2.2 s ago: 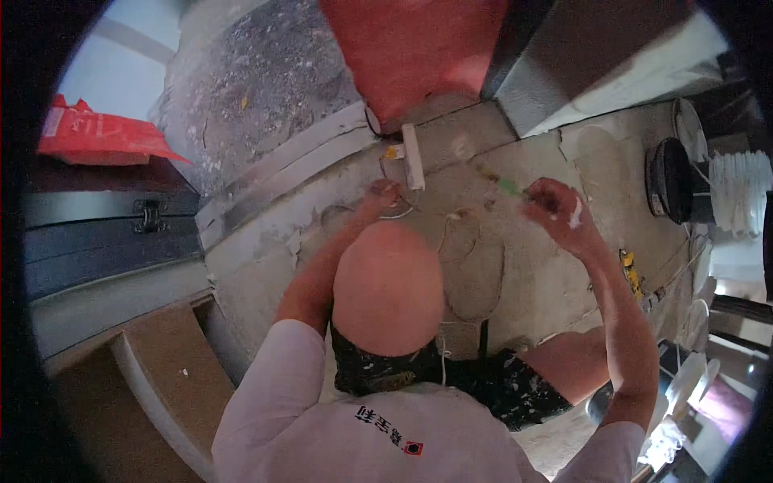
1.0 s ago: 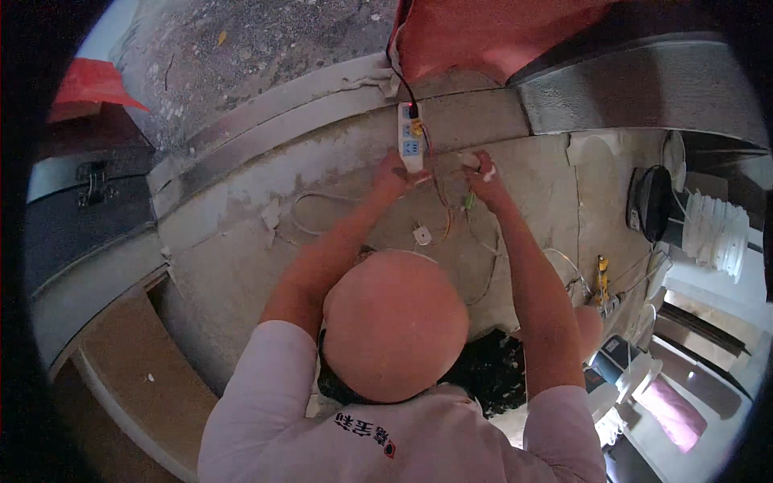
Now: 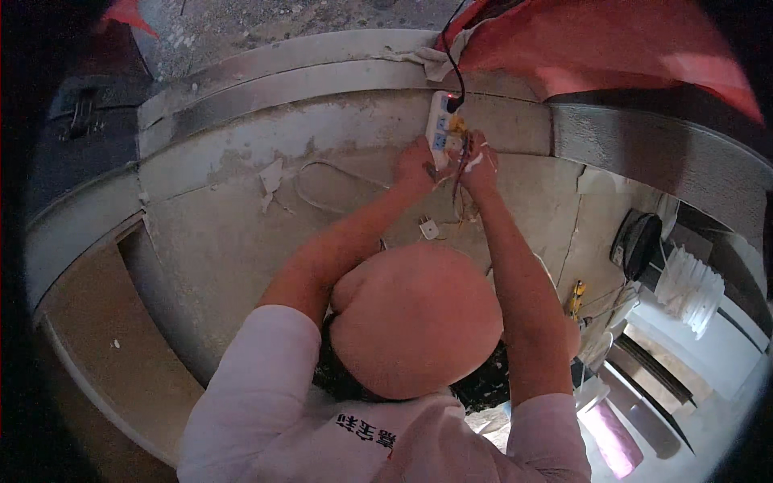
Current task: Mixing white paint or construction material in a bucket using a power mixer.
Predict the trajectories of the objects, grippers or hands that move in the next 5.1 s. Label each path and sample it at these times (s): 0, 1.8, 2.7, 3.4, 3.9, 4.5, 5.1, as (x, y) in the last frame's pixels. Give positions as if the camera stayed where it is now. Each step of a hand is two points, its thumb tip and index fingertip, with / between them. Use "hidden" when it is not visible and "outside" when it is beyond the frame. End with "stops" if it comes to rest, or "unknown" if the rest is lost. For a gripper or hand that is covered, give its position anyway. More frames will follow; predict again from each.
white power strip: (441, 129) (406, 111) (538, 230) stops
power mixer with yellow handle: (580, 308) (580, 308) (580, 308) (580, 308) (539, 277) (570, 315) (639, 373)
mixer power cord with plug: (460, 151) (465, 200) (543, 275) (543, 275) (543, 275) hidden hidden
left hand: (451, 169)/(426, 149) (403, 135)/(412, 140) (508, 420)/(486, 425) (617, 391)/(618, 387) (580, 316)/(578, 303) (607, 352)/(607, 350) (647, 427)/(647, 423)
right hand: (448, 149)/(466, 140) (434, 141)/(448, 136) (559, 408)/(560, 396) (574, 423)/(566, 423) (599, 393)/(593, 391) (572, 416)/(571, 410) (647, 444)/(636, 451)

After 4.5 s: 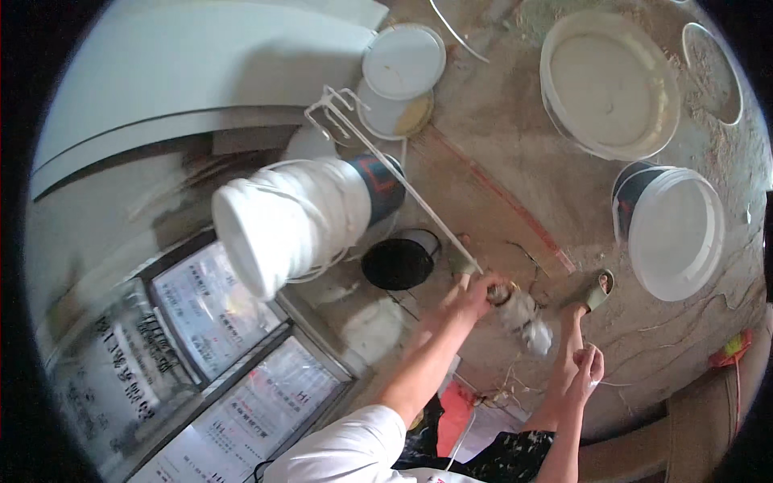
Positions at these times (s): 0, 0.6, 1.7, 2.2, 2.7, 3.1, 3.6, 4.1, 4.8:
power mixer with yellow handle: (512, 308) (476, 442) (473, 450) (463, 435) (470, 441) (479, 435) (488, 437) (511, 445) (537, 430)
bucket with white paint residue: (608, 87) (608, 87) (608, 87) (608, 87) (608, 87) (608, 87) (608, 87) (608, 87) (602, 113)
left hand: (500, 276)/(497, 273) (480, 446)/(479, 437) (487, 459)/(488, 447) (542, 421)/(538, 419) (543, 391)/(531, 387) (549, 371)/(539, 371) (572, 371)/(562, 379) (576, 378)/(567, 374) (538, 137)/(573, 148)

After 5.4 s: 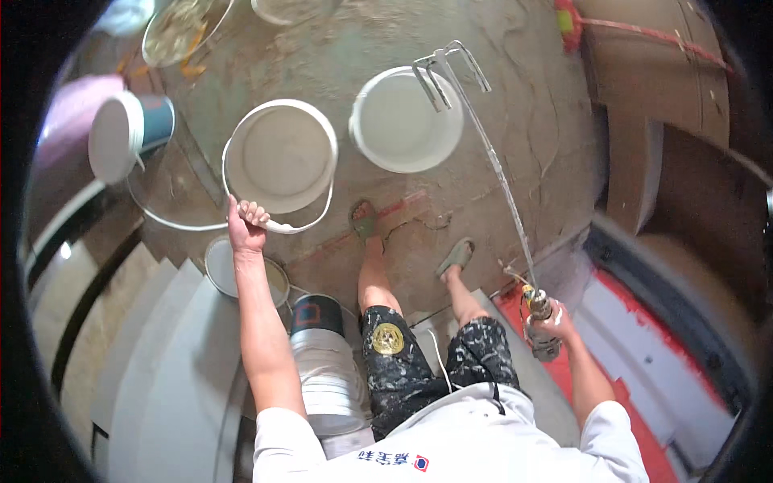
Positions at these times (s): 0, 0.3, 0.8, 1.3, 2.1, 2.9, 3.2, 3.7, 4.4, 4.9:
power mixer with yellow handle: (540, 320) (539, 342) (517, 346) (497, 358) (497, 375) (486, 330) (484, 327) (490, 327) (497, 322) (499, 306)
bucket with white paint residue: (281, 157) (274, 150) (311, 189) (408, 214) (505, 205) stops
white and blue water bucket: (407, 120) (407, 120) (407, 120) (407, 120) (407, 120) (407, 120) (390, 122) (427, 123) (459, 144) (457, 149)
left hand: (228, 196)/(241, 213) (219, 182)/(233, 201) (254, 188)/(262, 199) (367, 214)/(373, 226) (372, 206)/(355, 209) (408, 171)/(392, 143) (376, 196)/(374, 179) (391, 189)/(376, 185) (422, 185)/(404, 181) (424, 166)/(409, 160)
right hand: (534, 323)/(537, 304) (535, 339)/(541, 323) (519, 343)/(518, 337) (500, 355)/(499, 346) (500, 368)/(503, 361) (484, 316)/(484, 313) (477, 312)/(482, 305) (487, 307)/(493, 303) (493, 307)/(498, 301) (496, 294)/(502, 290)

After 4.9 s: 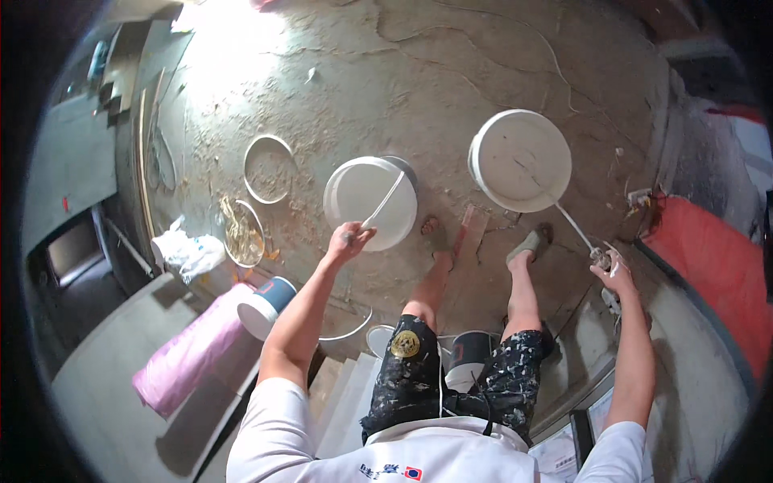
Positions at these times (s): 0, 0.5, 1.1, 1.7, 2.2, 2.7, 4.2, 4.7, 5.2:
white and blue water bucket: (371, 202) (425, 259) (520, 270) (521, 243) (522, 242) (533, 244) (452, 274) (383, 214) (370, 209)
left hand: (375, 231)/(362, 237) (406, 349)/(398, 353) (569, 371)/(551, 368) (572, 323)/(555, 321) (559, 319)/(548, 315) (566, 323)/(553, 320) (432, 372)/(409, 381) (379, 233)/(380, 253) (494, 294)/(479, 280)
right hand: (594, 267)/(609, 251) (489, 283)/(478, 286) (514, 293)/(498, 283) (520, 312)/(504, 299) (507, 311)/(494, 306) (526, 312)/(508, 298) (505, 291)/(502, 283) (618, 357)/(617, 360) (628, 291)/(624, 277)

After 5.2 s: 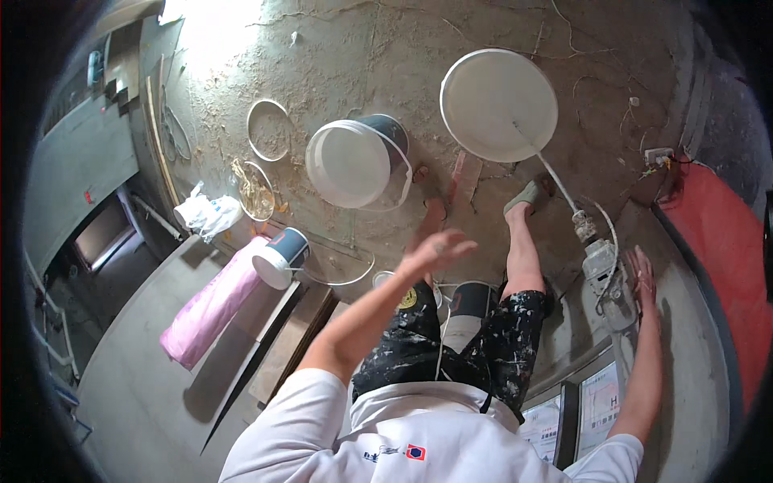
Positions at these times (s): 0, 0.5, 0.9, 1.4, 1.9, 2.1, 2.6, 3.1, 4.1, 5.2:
power mixer with yellow handle: (601, 266) (594, 267) (597, 278) (543, 286) (515, 256) (498, 248) (561, 263) (564, 307) (485, 248) (418, 308)
mixer power cord with plug: (611, 229) (611, 229) (611, 229) (611, 229) (438, 153) (443, 140) (667, 400) (707, 346) (601, 196) (601, 196)
left hand: (465, 248)/(456, 231) (598, 284)/(586, 294) (588, 296)/(578, 292) (508, 249)/(517, 270) (425, 221)/(436, 254) (423, 180)/(423, 207) (561, 361)/(579, 321) (550, 266)/(529, 218) (477, 212)/(504, 218) (419, 270)/(461, 268)
right hand: (636, 267)/(634, 250) (578, 262)/(564, 262) (573, 311)/(587, 284) (525, 282)/(541, 263) (498, 265)/(520, 239) (494, 263)/(515, 240) (492, 269)/(515, 237) (637, 351)/(628, 329) (544, 244)/(547, 239) (524, 274)/(526, 261)

